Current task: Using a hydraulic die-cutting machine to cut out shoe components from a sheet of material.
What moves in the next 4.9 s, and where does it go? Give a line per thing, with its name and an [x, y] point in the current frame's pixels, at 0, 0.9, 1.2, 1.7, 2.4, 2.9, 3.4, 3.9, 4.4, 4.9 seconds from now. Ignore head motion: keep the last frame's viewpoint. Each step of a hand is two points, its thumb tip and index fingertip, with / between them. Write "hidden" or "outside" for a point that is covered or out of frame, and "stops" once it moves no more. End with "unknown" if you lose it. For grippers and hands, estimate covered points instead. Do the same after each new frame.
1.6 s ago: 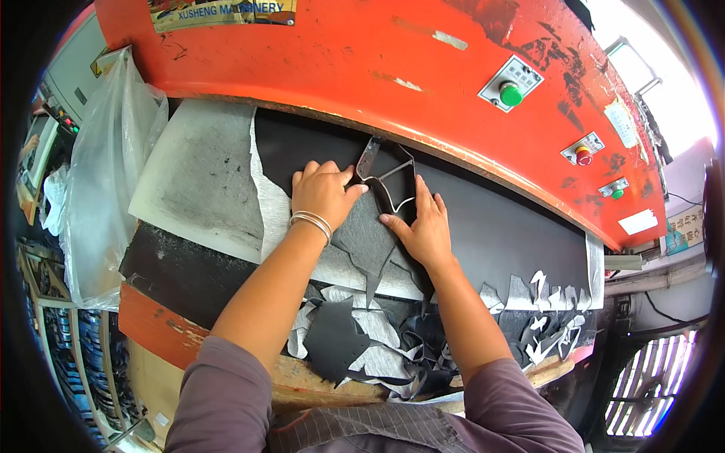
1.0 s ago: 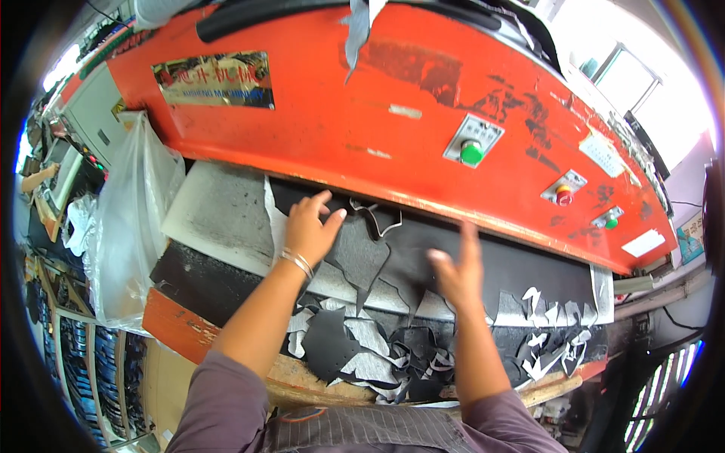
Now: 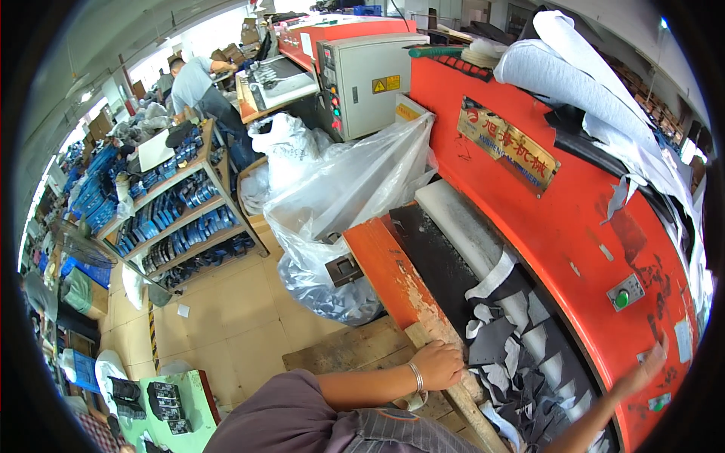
metal cutting die: hidden [543, 272] [539, 293] [513, 245] [511, 248] [511, 253] [512, 251] [513, 249] [514, 258] [514, 258]
sliding press table with cutting board: [498, 334] [479, 322] [479, 322] [479, 322] [479, 322] [479, 322] [479, 322] [479, 322] [498, 329] [520, 334]
black synthetic leather sheet: [544, 340] [544, 340] [544, 340] [544, 340] [544, 340] [544, 340] [544, 340] [544, 340] [545, 332] [560, 304]
black cut leather piece: hidden [538, 281] [534, 291] [507, 320] [459, 361] stops
left hand: [456, 375]/[448, 371] [508, 300]/[513, 277] [528, 300]/[531, 285] [458, 367]/[476, 358] [484, 250]/[492, 228] [484, 251]/[494, 229] [487, 250]/[495, 228] [489, 251]/[499, 228] [488, 251]/[493, 230] [616, 304]/[603, 305]
right hand: [648, 351]/[658, 335] [535, 287]/[541, 287] [536, 297]/[536, 297] [499, 254]/[505, 255] [505, 276]/[534, 258] [502, 281]/[530, 261] [505, 278]/[536, 260] [506, 275]/[536, 258] [534, 300]/[571, 282] unknown

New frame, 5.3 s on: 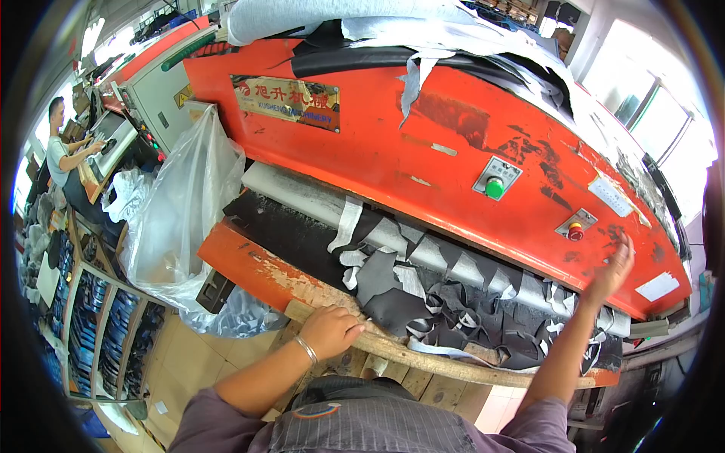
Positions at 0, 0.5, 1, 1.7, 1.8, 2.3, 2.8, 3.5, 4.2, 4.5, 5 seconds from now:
metal cutting die: [382, 190] [382, 190] [379, 178] [450, 228] [448, 231] [447, 225] [442, 224] [444, 224] [446, 222] [444, 238] [444, 238]
sliding press table with cutting board: [419, 277] [411, 273] [414, 261] [414, 261] [414, 261] [414, 261] [414, 261] [414, 261] [438, 262] [458, 273] [473, 301]
black synthetic leather sheet: [464, 266] [464, 266] [464, 266] [464, 266] [464, 266] [464, 266] [464, 266] [464, 266] [487, 226] [495, 260] [462, 217]
left hand: [363, 326]/[356, 325] [362, 318]/[347, 321] [362, 222]/[353, 192] [357, 246]/[354, 214] [381, 234]/[380, 208] [415, 226]/[426, 199] [412, 232]/[420, 204] [414, 228]/[423, 203] [412, 226]/[420, 203] [415, 227]/[413, 207] [468, 275]/[454, 280]
right hand: [619, 247]/[620, 235] [361, 240]/[370, 221] [370, 194]/[379, 191] [468, 247]/[468, 244] [465, 249]/[466, 246] [429, 253]/[453, 237] [436, 258]/[455, 236] [440, 260]/[468, 225] [439, 258]/[464, 223] [511, 269]/[542, 247] [588, 284]/[603, 274]

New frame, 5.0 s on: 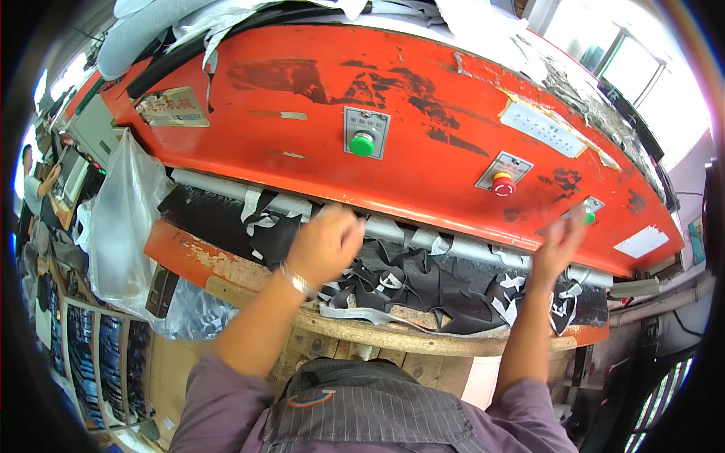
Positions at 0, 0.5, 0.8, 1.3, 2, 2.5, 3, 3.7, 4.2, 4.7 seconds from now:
metal cutting die: [354, 199] [354, 199] [354, 199] [359, 199] [352, 207] [369, 160] [370, 154] [373, 166] hidden hidden
sliding press table with cutting board: [374, 263] [360, 267] [349, 248] [349, 239] [349, 239] [349, 239] [349, 239] [349, 239] [349, 239] [361, 212]
black cut leather piece: hidden hidden hidden [357, 208] [361, 258] [317, 283] stops
left hand: [359, 231]/[346, 240] [344, 326]/[335, 325] [337, 318]/[336, 313] [351, 191]/[355, 183] [341, 247]/[343, 240] [337, 180]/[331, 151] [346, 179]/[338, 151] [348, 159]/[344, 145] [396, 215]/[383, 219] [406, 296]/[395, 294]
right hand: [542, 228]/[564, 215] [370, 350]/[372, 331] [351, 289]/[363, 269] [357, 199]/[364, 201] [376, 226]/[369, 216] [399, 172]/[387, 168] [373, 189]/[398, 160] [504, 163]/[523, 149] [522, 193]/[533, 184] [408, 311]/[422, 299]

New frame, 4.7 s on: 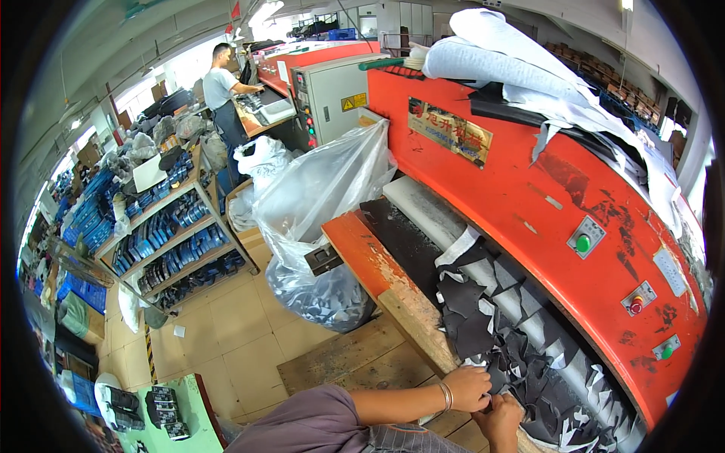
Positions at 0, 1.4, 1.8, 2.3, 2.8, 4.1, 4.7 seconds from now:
metal cutting die: hidden [522, 347] [527, 323] [520, 328] [524, 324] hidden hidden
sliding press table with cutting board: [493, 317] [464, 355] [464, 355] [464, 355] [464, 355] [464, 355] [472, 356]
black cut leather piece: hidden [514, 293] [519, 294] [501, 279] [421, 291] stops
left hand: [485, 400]/[477, 393] [517, 286]/[510, 265] [521, 295]/[517, 284] [504, 271]/[498, 265] [498, 322]/[512, 298] [543, 324]/[526, 324] [439, 414]/[433, 406]
right hand: [473, 413]/[491, 409] [511, 371]/[519, 362] [528, 349]/[525, 346] [501, 357]/[534, 334] [501, 357]/[547, 334] unknown

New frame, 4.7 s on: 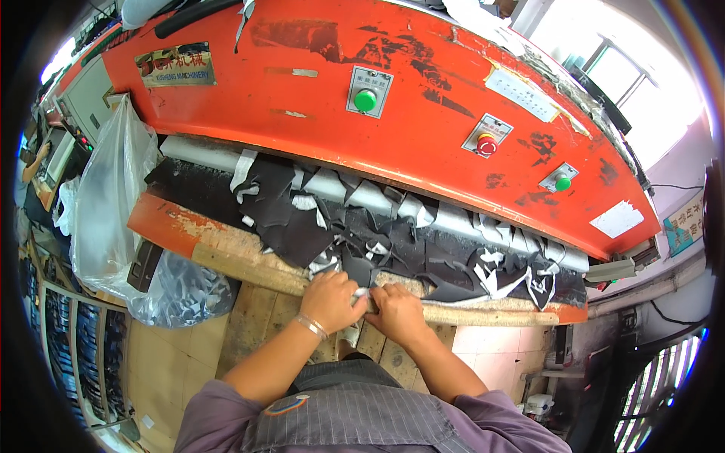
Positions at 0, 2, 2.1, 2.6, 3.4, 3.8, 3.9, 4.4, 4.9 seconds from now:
metal cutting die: hidden [397, 148] [400, 148] [402, 150] hidden hidden hidden [404, 143] [393, 190]
sliding press table with cutting board: [362, 232] [357, 209] [357, 209] [367, 212] [395, 192] [373, 228] [372, 222] [373, 225] [376, 243]
black synthetic leather sheet: [402, 215] [402, 215] [402, 215] [397, 171] [409, 187] stops
left hand: [363, 301]/[352, 297] [373, 169]/[368, 140] [373, 169]/[367, 138] [373, 170]/[369, 139] [389, 168]/[373, 175] [357, 298]/[347, 301] [355, 294]/[346, 296] [361, 247]/[361, 247] [372, 194]/[365, 175]
right hand: [368, 319]/[377, 302] [407, 160]/[411, 146] [399, 176]/[422, 157] [400, 179]/[423, 160] [510, 174]/[519, 164] [366, 326]/[371, 305] [366, 322]/[370, 301] [375, 162]/[392, 151] [392, 192]/[394, 199]

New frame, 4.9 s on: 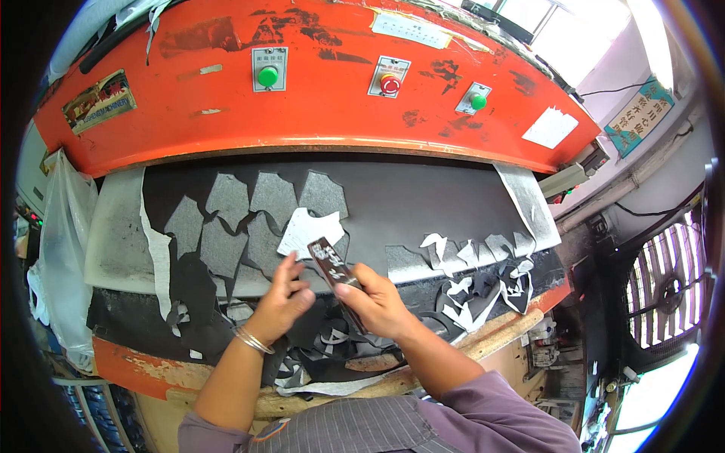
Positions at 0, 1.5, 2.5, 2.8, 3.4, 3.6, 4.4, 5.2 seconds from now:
metal cutting die: [338, 281] [386, 224] [383, 225] [380, 230] [383, 222] [382, 221] [385, 217] [386, 230]
cut leather piece with white backing: [308, 232] [289, 300] [271, 297] stops
left hand: [313, 294]/[296, 256] [294, 295]/[263, 271] [358, 264]/[351, 224] [354, 265]/[342, 226] [364, 269]/[351, 232] [363, 269]/[354, 236] [351, 237]/[354, 225] [348, 252]/[350, 236]
right hand: [338, 286]/[344, 290] [409, 224]/[403, 211] [383, 269]/[415, 214] [388, 270]/[409, 219] [402, 254]/[401, 211] [394, 261]/[398, 220] [399, 257]/[402, 223] [384, 273]/[401, 242]

